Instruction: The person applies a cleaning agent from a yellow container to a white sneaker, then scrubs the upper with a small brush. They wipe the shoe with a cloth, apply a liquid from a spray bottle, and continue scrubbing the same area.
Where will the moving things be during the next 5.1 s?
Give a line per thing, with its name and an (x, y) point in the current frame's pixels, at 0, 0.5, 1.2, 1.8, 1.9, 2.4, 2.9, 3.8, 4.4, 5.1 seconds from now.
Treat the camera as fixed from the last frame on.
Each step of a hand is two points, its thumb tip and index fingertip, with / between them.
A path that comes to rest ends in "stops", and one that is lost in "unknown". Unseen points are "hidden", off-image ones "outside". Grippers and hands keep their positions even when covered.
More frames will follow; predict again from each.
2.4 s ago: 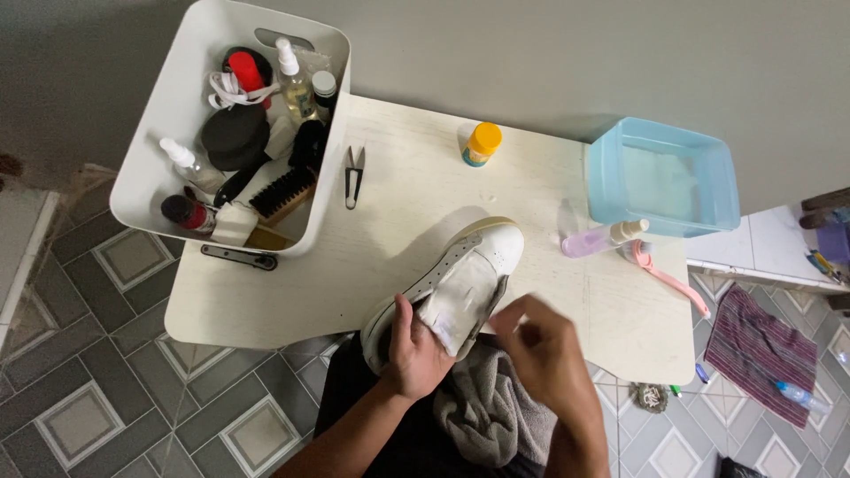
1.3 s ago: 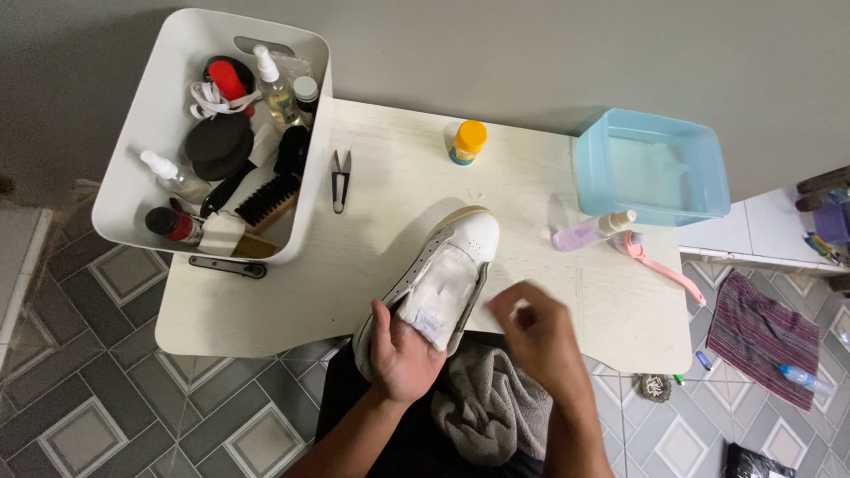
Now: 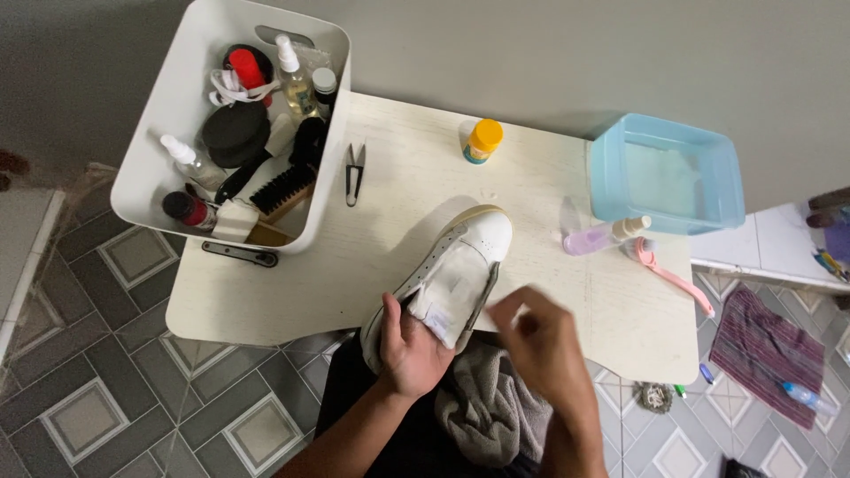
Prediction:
clear toothbrush: (473, 312) (449, 341) (503, 301) (478, 334) (505, 305) (500, 317) (482, 329) (506, 313) (514, 305) (516, 269)
right hand: (488, 312)/(490, 322) (461, 341)/(468, 351) (518, 311)/(523, 316) (493, 337)/(492, 345) (515, 313)/(523, 321) (509, 325)/(518, 334) (497, 330)/(500, 337) (513, 320)/(520, 329) (523, 314)/(528, 315) (523, 266)/(525, 255)

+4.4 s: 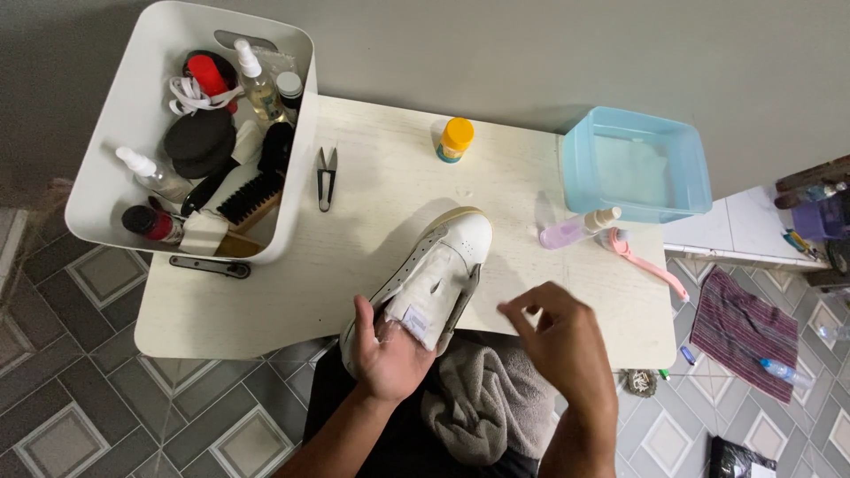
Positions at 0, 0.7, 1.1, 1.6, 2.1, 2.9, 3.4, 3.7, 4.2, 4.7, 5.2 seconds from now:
clear toothbrush: (491, 303) (490, 268) (474, 278) (477, 273) (484, 261) (472, 279) (530, 250) (535, 260) stops
grey cloth: (483, 404) (483, 404) (483, 404) (483, 404) (483, 404) (483, 404) (483, 404) (483, 404) (502, 399) (506, 288) (476, 310)
left hand: (356, 299)/(435, 277) (356, 303)/(434, 280) (362, 302)/(442, 279) (363, 304)/(443, 280) (362, 307)/(439, 280) (362, 305)/(440, 278) (359, 310)/(436, 278) (359, 307)/(436, 281) (354, 303)/(438, 275) (360, 313)/(427, 276) (354, 315)/(432, 309)
right hand: (500, 311)/(504, 312) (496, 264)/(498, 253) (475, 282)/(476, 269) (478, 278)/(482, 269) (487, 257)/(491, 247) (475, 283)/(477, 278) (547, 265)/(542, 252) (544, 294)/(545, 262) (482, 389)/(487, 347) (484, 266)/(492, 241) (427, 367)/(413, 358)

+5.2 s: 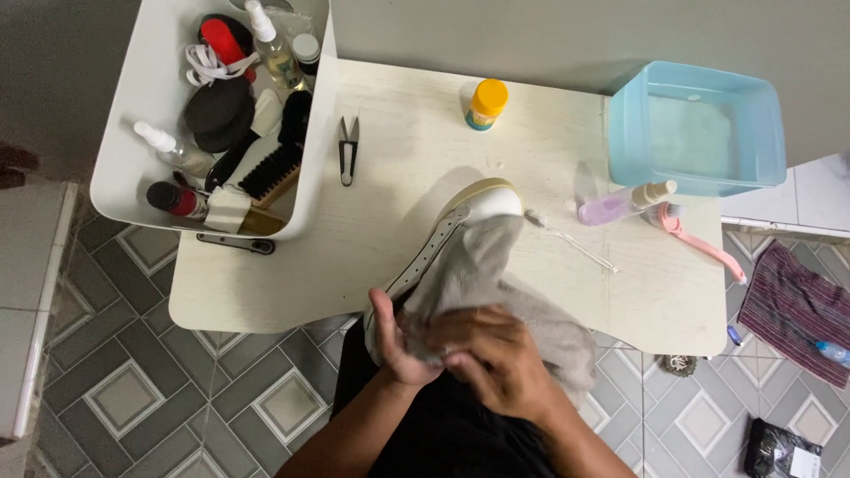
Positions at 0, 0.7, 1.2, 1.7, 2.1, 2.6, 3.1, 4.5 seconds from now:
white sneaker: (438, 263) (432, 254) (455, 241) (446, 273) (435, 257) (453, 268) (449, 268) (449, 263)
clear toothbrush: (571, 240) (571, 240) (571, 240) (571, 240) (571, 240) (571, 240) (571, 240) (723, 141)
grey cloth: (502, 303) (478, 312) (481, 332) (572, 328) (494, 295) (521, 394) (516, 414) (516, 414)
left hand: (376, 294)/(457, 291) (376, 287)/(437, 268) (405, 327)/(435, 276) (357, 316)/(452, 260) (362, 309)/(444, 257) (366, 308)/(452, 268) (368, 307)/(444, 270) (378, 288)/(449, 259)
right hand: (447, 359)/(434, 347) (442, 328)/(420, 289) (421, 351)/(399, 322) (522, 310)/(500, 277) (471, 326)/(446, 313) (503, 398)/(500, 395) (539, 334)/(540, 299) (752, 163)/(731, 150)

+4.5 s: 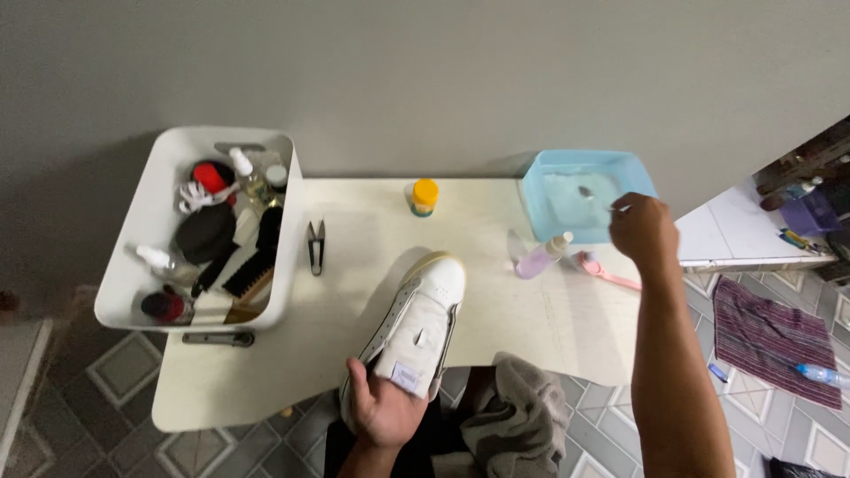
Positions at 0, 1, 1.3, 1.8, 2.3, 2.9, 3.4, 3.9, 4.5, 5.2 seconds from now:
clear toothbrush: (604, 204) (439, 367) (427, 374) (422, 379) (432, 364) (456, 333) (466, 344) (521, 312) (515, 308) (515, 308)
pink brush: (612, 276) (612, 276) (612, 276) (612, 276) (612, 276) (612, 276) (612, 276) (612, 276) (621, 285) (532, 337)
left hand: (350, 364)/(410, 329) (345, 361)/(421, 325) (343, 360)/(419, 325) (341, 361)/(415, 323) (338, 361)/(414, 326) (333, 352)/(412, 312) (332, 357)/(410, 314) (384, 344)/(414, 310) (402, 336)/(434, 320) (383, 343)/(427, 324)
right hand: (626, 217)/(612, 210) (451, 358)/(444, 364) (434, 379)/(426, 377) (429, 381)/(421, 383) (439, 363)/(433, 371) (462, 337)/(458, 338) (476, 359)/(468, 362) (538, 332)/(530, 310) (600, 285)/(595, 268) (522, 347)/(526, 332)

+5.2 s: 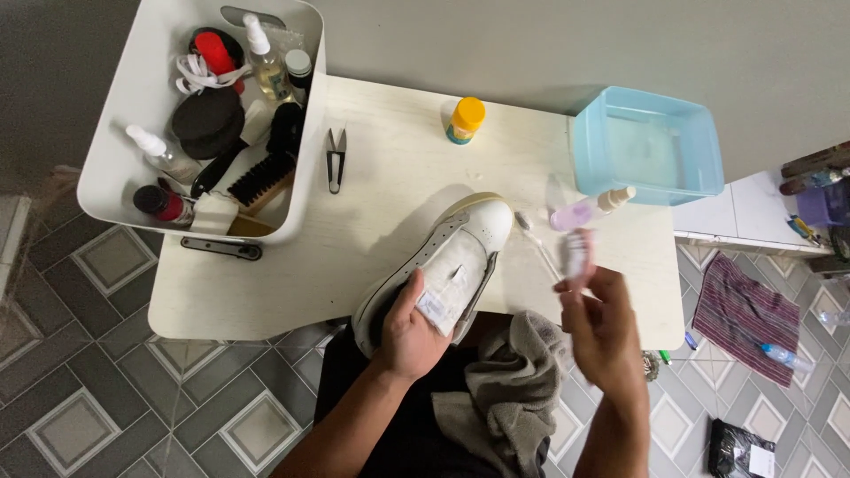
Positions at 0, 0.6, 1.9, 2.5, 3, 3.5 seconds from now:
pink brush: (580, 289) (511, 280) (485, 299) (475, 318) (477, 307) (481, 294)
left hand: (416, 273)/(460, 258) (410, 269)/(463, 256) (396, 269)/(455, 246) (392, 261)/(457, 247) (391, 265)/(449, 261) (390, 268)/(451, 246)
right hand: (567, 299)/(574, 284) (502, 282)/(492, 253) (473, 294)/(491, 334) (483, 326)/(486, 352) (473, 312)/(496, 343) (478, 302)/(454, 267)

